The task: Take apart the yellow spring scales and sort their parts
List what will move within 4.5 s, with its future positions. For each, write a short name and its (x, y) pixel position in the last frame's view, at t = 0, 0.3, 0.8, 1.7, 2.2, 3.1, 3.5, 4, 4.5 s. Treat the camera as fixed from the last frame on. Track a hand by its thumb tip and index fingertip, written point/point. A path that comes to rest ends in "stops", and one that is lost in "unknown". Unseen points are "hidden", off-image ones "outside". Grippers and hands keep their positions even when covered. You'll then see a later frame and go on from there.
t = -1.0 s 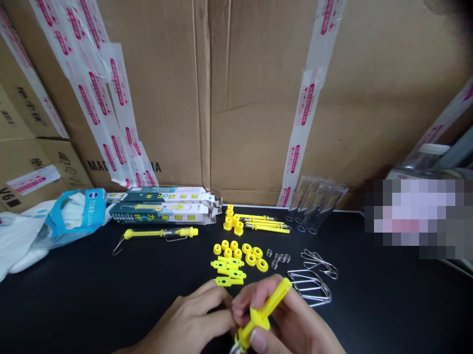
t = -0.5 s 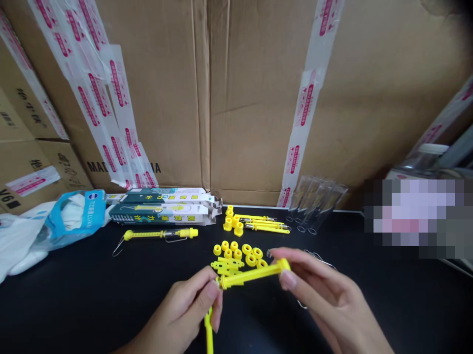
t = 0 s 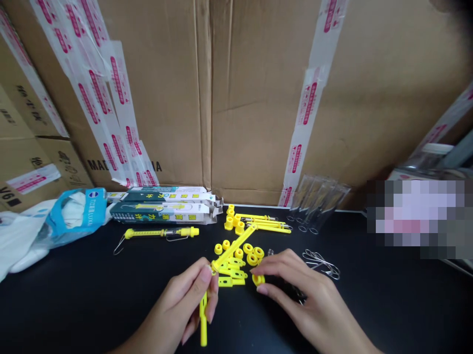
yellow scale rod with spring and flat end piece: (220, 264) (221, 264) (238, 299) (254, 271) (254, 288) (246, 300) (234, 290) (234, 279) (240, 287)
left hand: (215, 266)/(212, 294) (217, 264)/(214, 295) (239, 301)/(228, 332) (229, 284)/(232, 293) (233, 290)/(235, 293) (245, 316)/(237, 297) (226, 283)/(224, 289) (226, 281)/(229, 273) (230, 286)/(230, 278)
right hand: (260, 282)/(254, 279) (257, 285)/(252, 279) (252, 309)/(253, 293) (265, 289)/(249, 260) (257, 302)/(241, 279) (258, 307)/(242, 278) (258, 304)/(255, 286) (275, 291)/(254, 280) (261, 301)/(242, 275)

